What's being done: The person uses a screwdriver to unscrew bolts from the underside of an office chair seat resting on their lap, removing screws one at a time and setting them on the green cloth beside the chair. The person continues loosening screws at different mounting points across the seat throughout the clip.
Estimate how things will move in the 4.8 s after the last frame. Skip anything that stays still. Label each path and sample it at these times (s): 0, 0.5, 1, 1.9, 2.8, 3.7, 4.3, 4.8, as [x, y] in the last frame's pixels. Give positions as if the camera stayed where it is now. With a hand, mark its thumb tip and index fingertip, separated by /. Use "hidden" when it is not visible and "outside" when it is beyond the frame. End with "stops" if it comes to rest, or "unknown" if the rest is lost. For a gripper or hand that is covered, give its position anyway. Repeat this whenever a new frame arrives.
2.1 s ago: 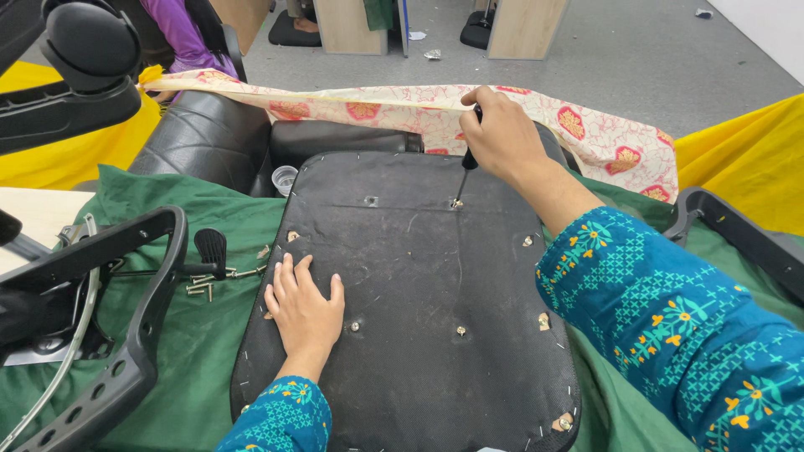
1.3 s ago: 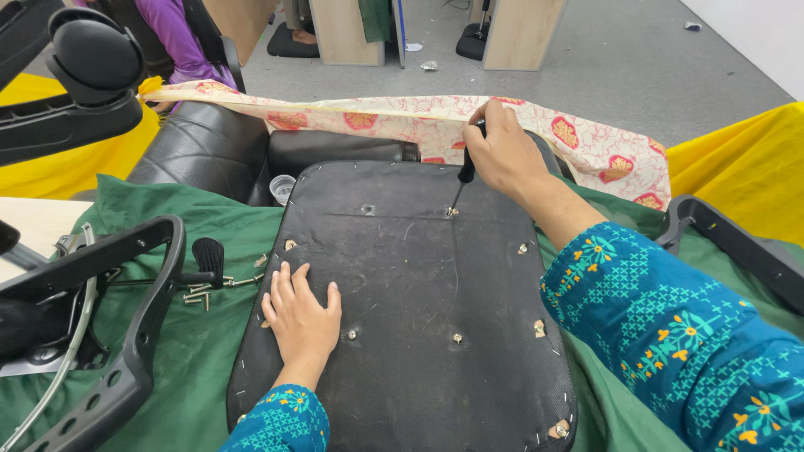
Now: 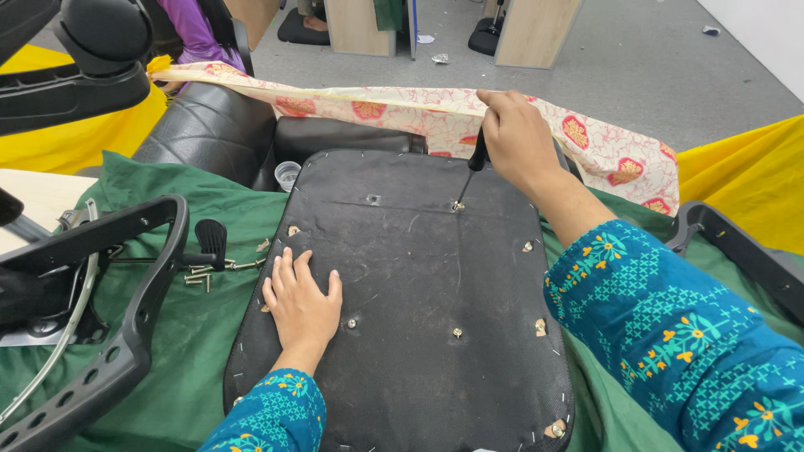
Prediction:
right hand: [491, 107]/[483, 92] [478, 115]/[489, 118] [479, 116]/[484, 117] [479, 110]/[481, 111] [488, 111]/[479, 105] [491, 110]/[485, 88] [478, 112]/[478, 105] [486, 121]/[478, 110]

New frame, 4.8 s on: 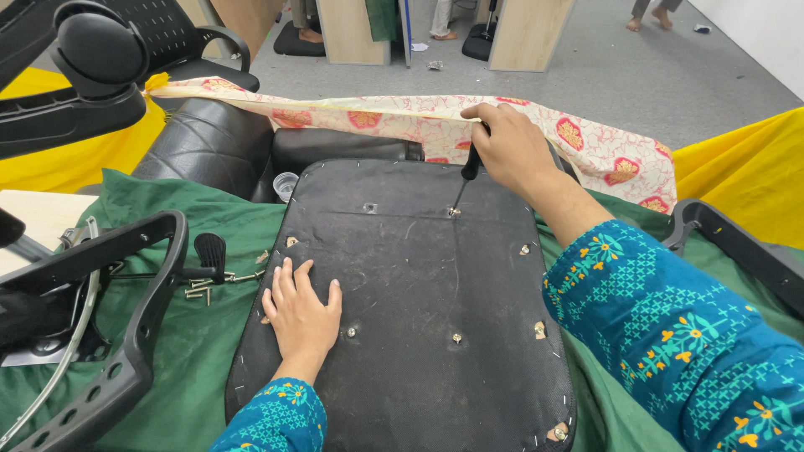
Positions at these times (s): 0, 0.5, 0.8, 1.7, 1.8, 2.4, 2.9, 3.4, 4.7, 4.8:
left hand: [335, 284]/[305, 262] [335, 285]/[306, 263] [335, 285]/[306, 262] [321, 280]/[283, 261] stops
right hand: [480, 127]/[473, 117] [473, 128]/[470, 113] [472, 129]/[474, 118] [465, 131]/[464, 116] [462, 133]/[463, 124] [470, 130]/[467, 124] [464, 133]/[463, 122] stops

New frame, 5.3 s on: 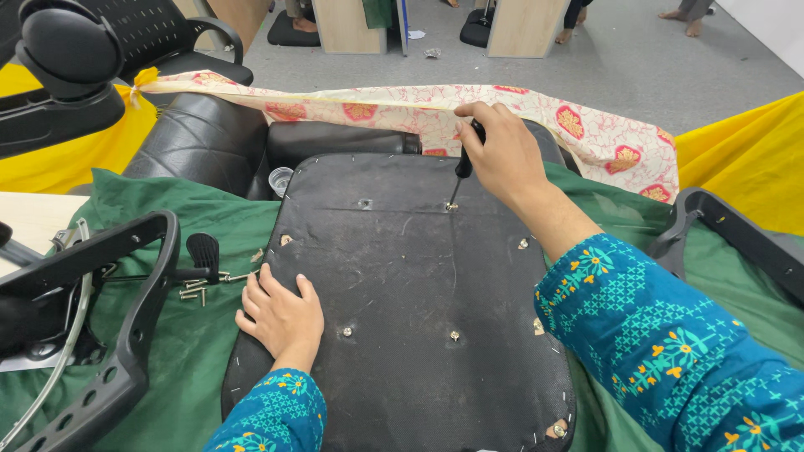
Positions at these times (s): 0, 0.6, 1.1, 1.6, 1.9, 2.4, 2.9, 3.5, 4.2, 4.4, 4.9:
right hand: [463, 128]/[464, 114] [463, 131]/[463, 115] [466, 130]/[458, 115] [467, 128]/[464, 108] [469, 122]/[463, 96] [471, 121]/[468, 95] [469, 125]/[470, 110] [471, 130]/[474, 101] [471, 128]/[467, 101] [465, 131]/[458, 116] [464, 132]/[462, 112]

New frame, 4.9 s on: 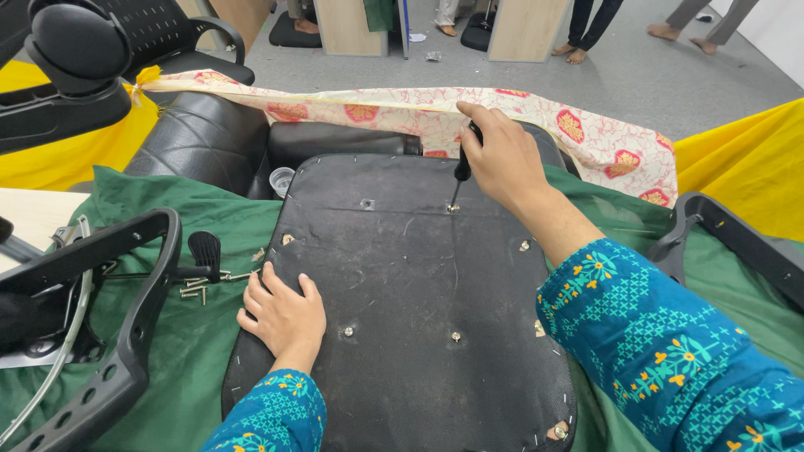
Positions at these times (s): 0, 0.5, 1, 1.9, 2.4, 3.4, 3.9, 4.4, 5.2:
right hand: [467, 130]/[465, 110] [469, 132]/[466, 106] [461, 132]/[466, 129] [469, 130]/[479, 133] [477, 134]/[478, 122] [464, 131]/[466, 126] [462, 133]/[460, 117] [468, 130]/[466, 121] [468, 132]/[467, 117]

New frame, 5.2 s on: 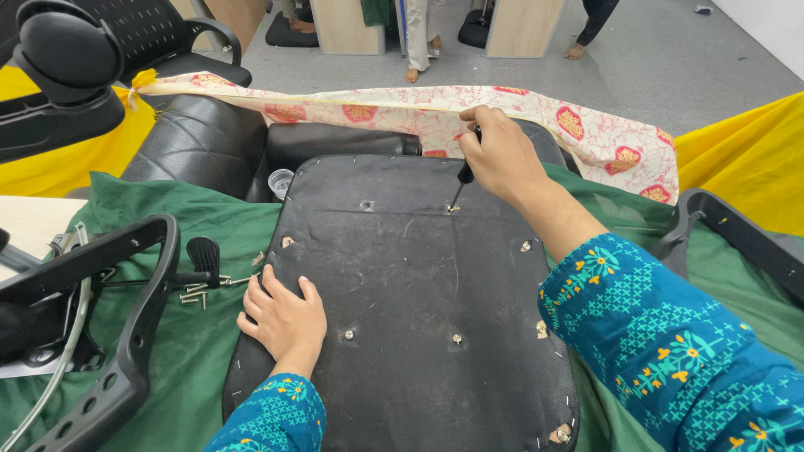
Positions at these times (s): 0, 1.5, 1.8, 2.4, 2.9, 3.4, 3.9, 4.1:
black-handled screwdriver: [466, 169] [471, 170] [471, 168] [495, 188] [525, 226] [482, 223] [482, 226] [479, 215]
right hand: [468, 132]/[467, 117] [479, 140]/[477, 113] [471, 138]/[472, 121] [502, 172]/[520, 180] [514, 245]/[507, 243] [480, 254]/[487, 262] [476, 252]/[487, 262] [476, 236]/[478, 245]

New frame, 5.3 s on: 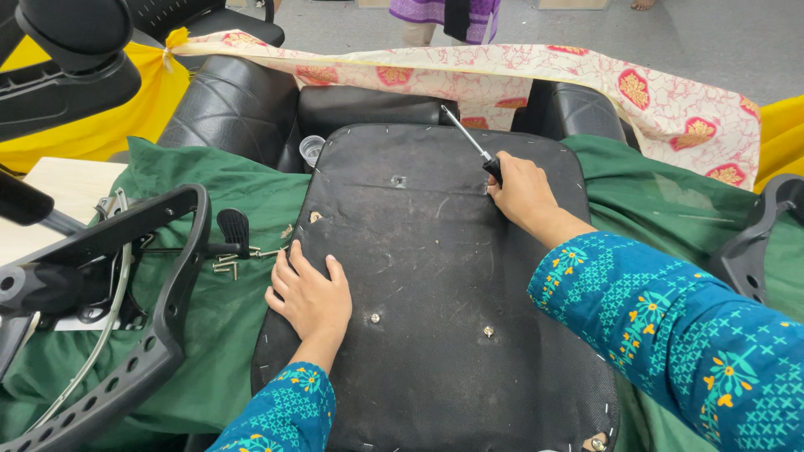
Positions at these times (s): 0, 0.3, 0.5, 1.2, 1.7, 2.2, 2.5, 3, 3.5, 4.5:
black-handled screwdriver: [486, 157] [484, 160] [480, 165] [480, 162] [488, 156] [496, 156] [484, 195] [472, 207] [485, 178] [665, 256]
left hand: [331, 259]/[292, 244] [330, 259]/[293, 243] [330, 259]/[293, 243] [330, 260]/[293, 243] [329, 260]/[291, 245] [328, 262]/[291, 246] [333, 261]/[296, 242] [355, 262]/[336, 233] [363, 261]/[338, 231] [369, 242]/[349, 218]
right hand: [491, 184]/[499, 176] [488, 186]/[499, 175] [488, 187]/[499, 177] [487, 185]/[497, 175] [486, 187]/[501, 180] [486, 187]/[500, 183] [494, 205]/[497, 194] [495, 219]/[488, 200] [497, 196]/[500, 187] [654, 280]/[666, 268]

